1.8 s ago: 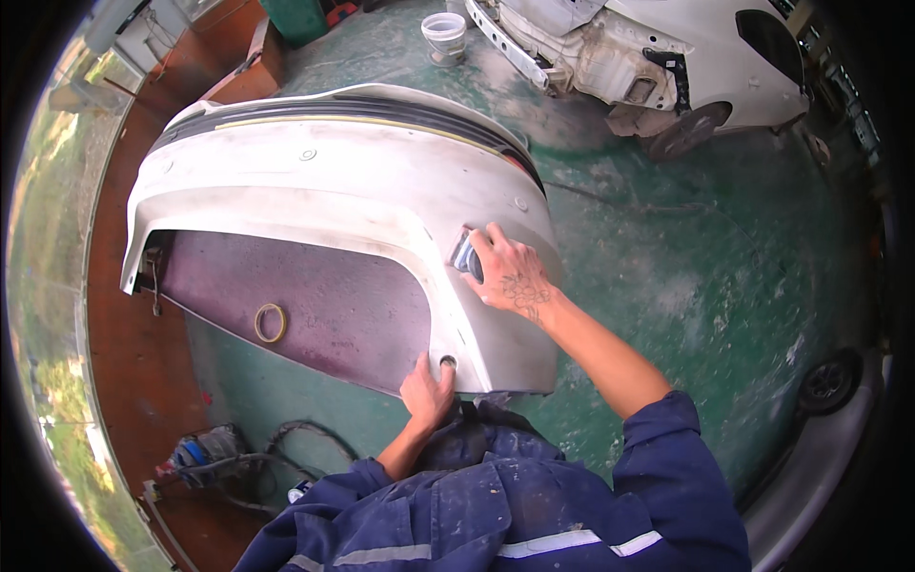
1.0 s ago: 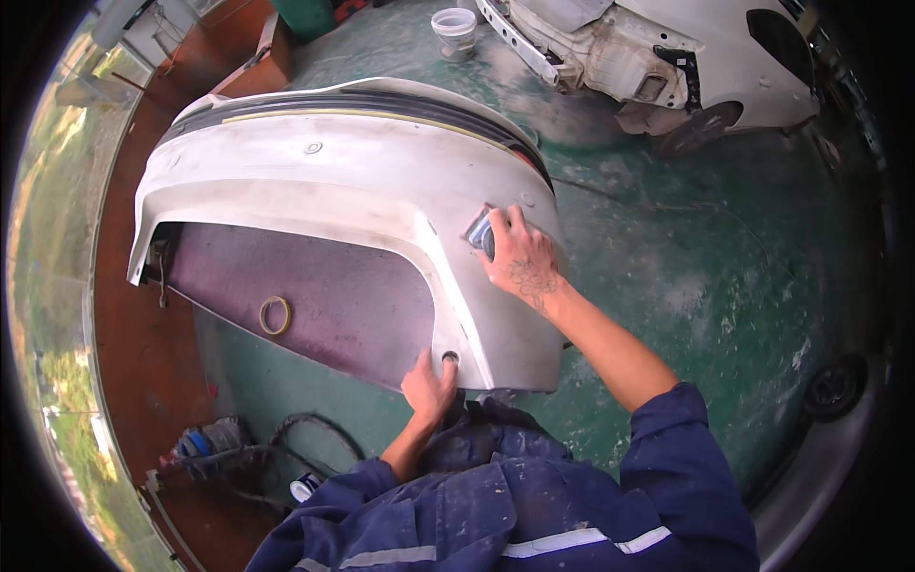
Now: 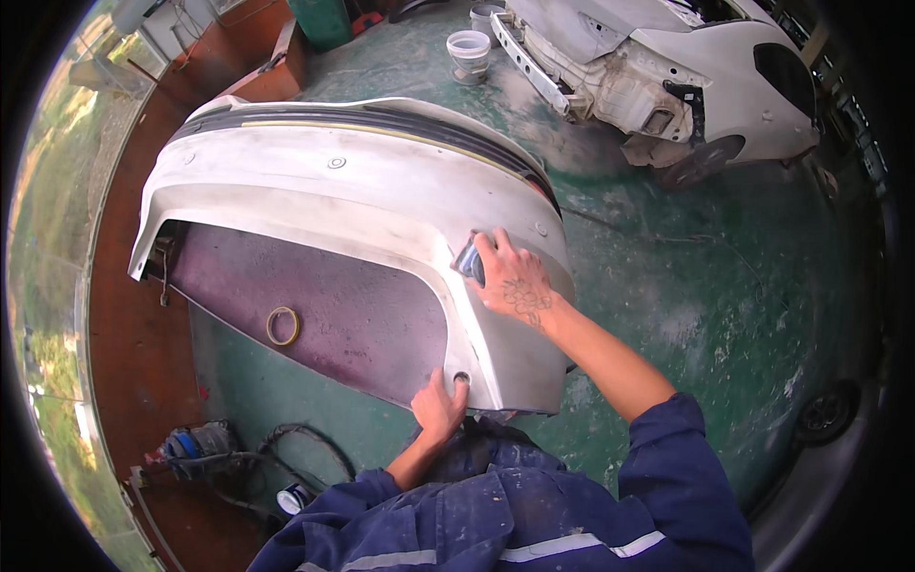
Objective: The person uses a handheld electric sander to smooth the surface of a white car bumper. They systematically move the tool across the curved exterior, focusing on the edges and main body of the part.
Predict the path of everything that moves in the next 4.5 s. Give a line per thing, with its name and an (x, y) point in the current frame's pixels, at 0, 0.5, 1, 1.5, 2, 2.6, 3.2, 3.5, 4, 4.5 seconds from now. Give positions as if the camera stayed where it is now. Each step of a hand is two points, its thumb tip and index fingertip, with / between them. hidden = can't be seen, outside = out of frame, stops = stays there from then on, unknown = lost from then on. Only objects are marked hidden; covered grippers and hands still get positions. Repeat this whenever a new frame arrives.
blue and black handheld sander: (472, 259) (490, 282) (457, 242) (474, 227) (554, 279) (529, 234) (571, 288) (548, 259) (548, 249) (557, 255)
left hand: (462, 378)/(445, 383) (470, 379)/(452, 383) (472, 380)/(456, 385) (472, 381)/(454, 385) (452, 385)/(436, 380) (523, 413)/(525, 410) (513, 428)/(519, 430) (511, 437)/(514, 448) (494, 433)/(475, 425) (444, 437)/(444, 421)
right hand: (476, 282)/(484, 244) (490, 301)/(494, 263) (467, 264)/(471, 229) (477, 247)/(481, 210) (553, 301)/(565, 273) (534, 250)/(542, 220) (568, 305)/(580, 277) (554, 280)/(564, 249) (547, 267)/(567, 239) (558, 272)/(573, 240)

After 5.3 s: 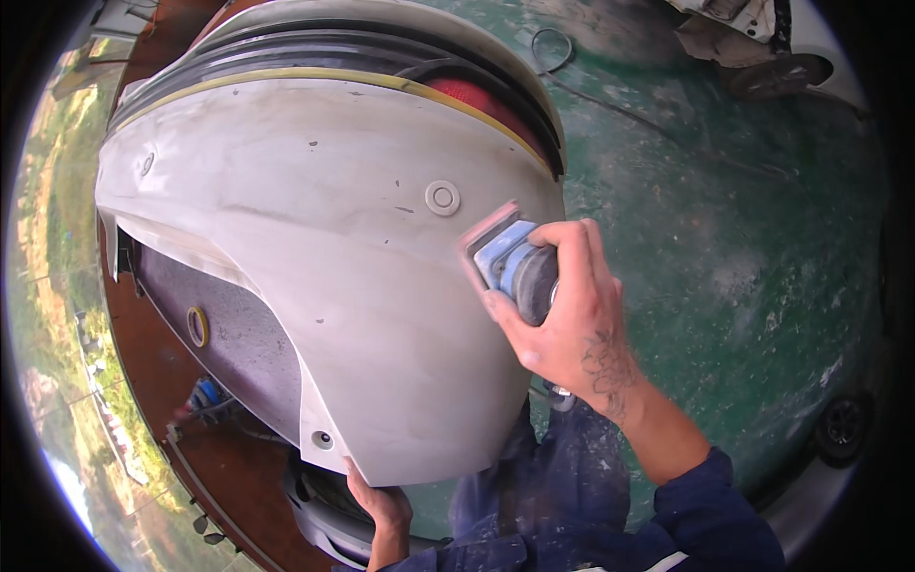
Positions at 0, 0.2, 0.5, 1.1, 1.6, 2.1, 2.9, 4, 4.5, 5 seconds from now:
blue and black handheld sander: (512, 265) (456, 270) (526, 289) (524, 288) (416, 248) (338, 140) (363, 146) (409, 207) (356, 128) (369, 185)
left hand: (341, 462)/(360, 436) (341, 462)/(360, 436) (345, 463)/(363, 437) (350, 460)/(371, 431) (359, 462)/(378, 429) (365, 463)/(383, 424) (370, 467)/(384, 430) (376, 473)/(392, 436) (378, 476)/(394, 439) (380, 472)/(397, 445)
right hand: (495, 297)/(534, 239) (474, 319)/(486, 267) (530, 324)/(541, 281) (536, 317)/(539, 284) (451, 290)/(421, 231) (364, 179)/(337, 114) (389, 193)/(362, 122) (431, 250)/(418, 169) (373, 170)/(363, 96) (392, 211)/(366, 137)

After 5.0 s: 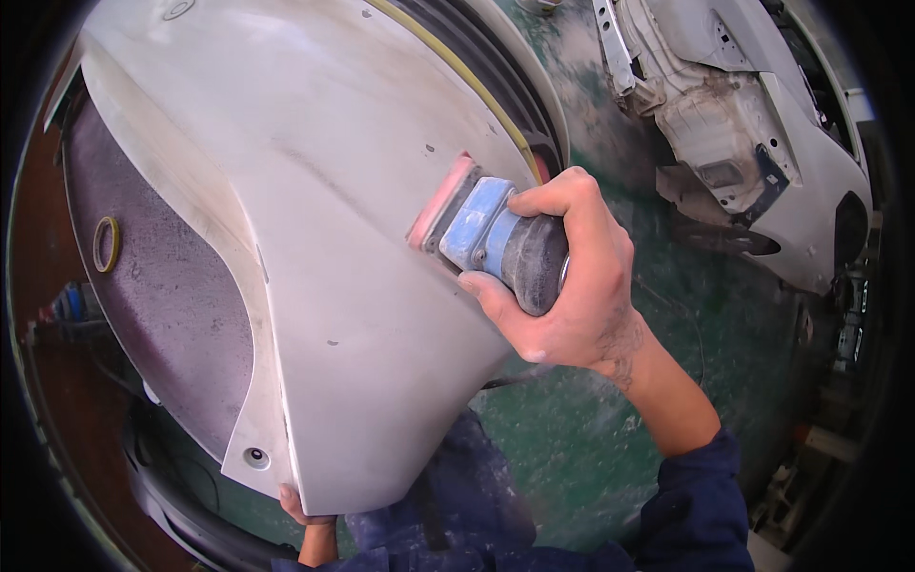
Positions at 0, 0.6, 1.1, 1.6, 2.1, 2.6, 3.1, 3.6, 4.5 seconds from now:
blue and black handheld sander: (488, 235) (479, 256) (488, 290) (489, 298) (491, 309) (423, 172) (480, 233) (504, 198) (478, 253)
right hand: (482, 265)/(531, 200) (478, 294)/(521, 221) (484, 336)/(529, 269) (479, 327)/(530, 271) (478, 348)/(529, 286) (419, 232)/(474, 148) (473, 267)/(531, 201) (484, 237)/(547, 180) (474, 290)/(528, 222)

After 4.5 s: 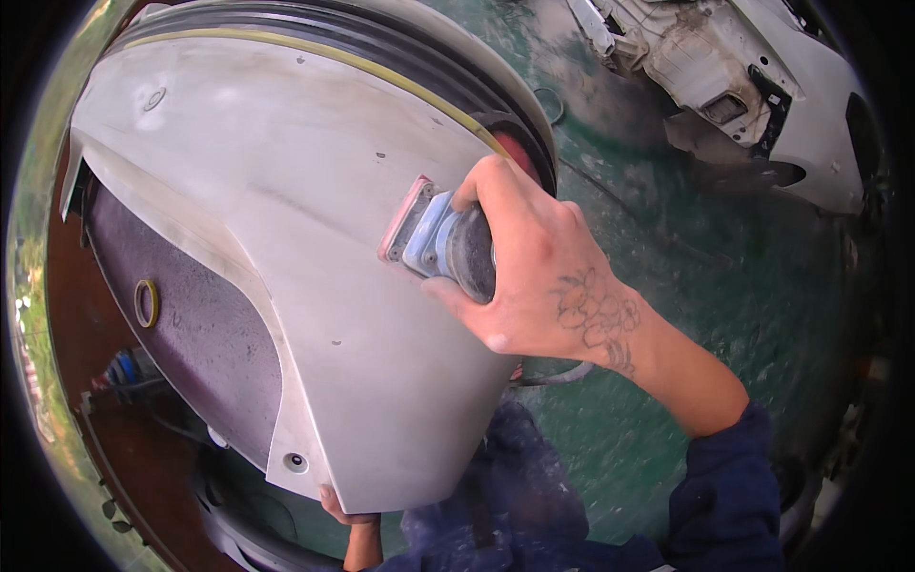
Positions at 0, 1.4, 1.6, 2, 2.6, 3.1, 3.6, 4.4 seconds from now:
blue and black handheld sander: (439, 239) (454, 271) (479, 299) (403, 176) (436, 262) (456, 300) (405, 179) (412, 232)
right hand: (449, 275)/(475, 198) (464, 315)/(489, 242) (482, 335)/(510, 264) (410, 223)/(441, 145) (450, 311)/(469, 233) (468, 346)/(484, 274) (413, 219)/(440, 148) (418, 266)/(448, 191)

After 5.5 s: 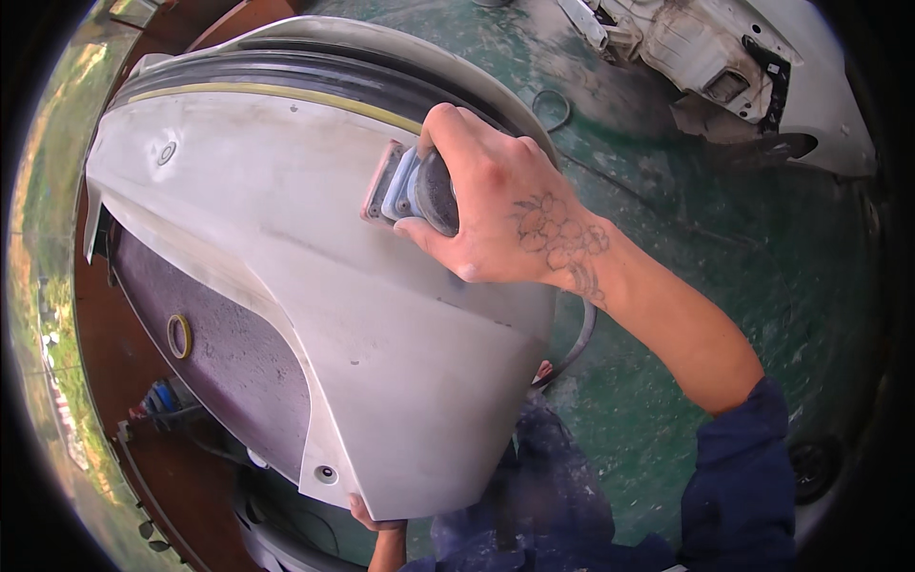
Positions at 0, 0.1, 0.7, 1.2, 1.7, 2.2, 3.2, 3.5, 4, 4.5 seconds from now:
blue and black handheld sander: (409, 189) (428, 200) (406, 198) (420, 190) (422, 234) (447, 232) (355, 155) (341, 132) (459, 149) (458, 136)
left hand: (347, 495)/(363, 472) (347, 495)/(363, 471) (348, 498)/(367, 472) (346, 494)/(365, 468) (355, 495)/(376, 478) (369, 492)/(387, 459) (401, 475)/(400, 452) (396, 473)/(395, 452) (400, 470)/(405, 447) (408, 472)/(406, 447)
right hand: (421, 220)/(445, 153) (431, 233)/(454, 165) (416, 228)/(434, 158) (439, 230)/(452, 161) (432, 265)/(444, 192) (446, 253)/(461, 185) (356, 173)/(370, 102) (350, 149)/(352, 84) (464, 176)/(478, 114) (461, 164)/(481, 107)

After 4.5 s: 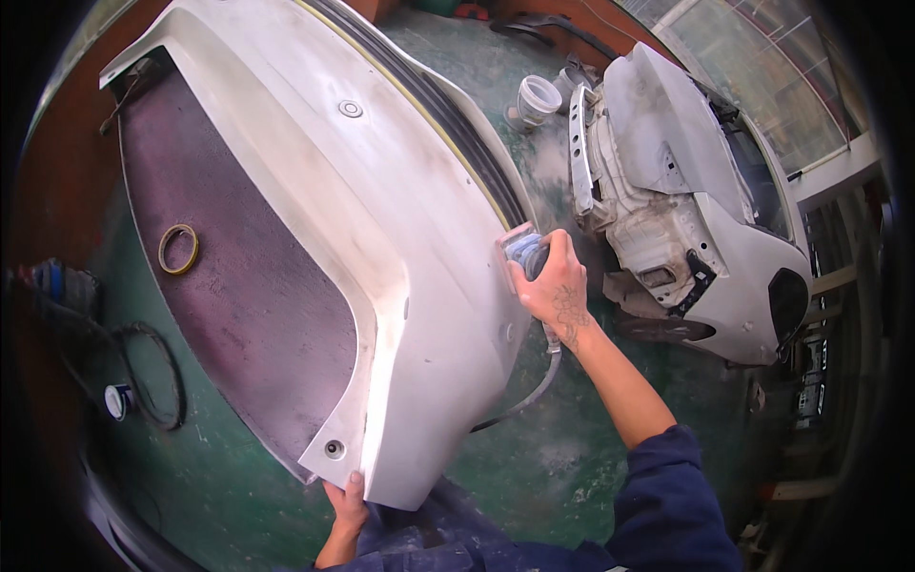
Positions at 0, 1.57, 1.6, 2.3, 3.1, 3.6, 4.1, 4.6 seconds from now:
blue and black handheld sander: (525, 253) (527, 243) (527, 242) (538, 279) (484, 200) (506, 210) (533, 253) (539, 267)
left hand: (348, 475)/(340, 454) (340, 489)/(329, 464) (339, 490)/(328, 464) (345, 501)/(329, 486) (340, 504)/(320, 492) (347, 509)/(322, 501) (351, 511)/(323, 506) (347, 514)/(322, 509)
right hand: (516, 269)/(547, 246) (515, 255)/(549, 234) (514, 254)/(548, 233) (529, 297)/(552, 265) (489, 221)/(501, 183) (510, 230)/(516, 189) (532, 268)/(540, 232) (540, 289)/(547, 253)

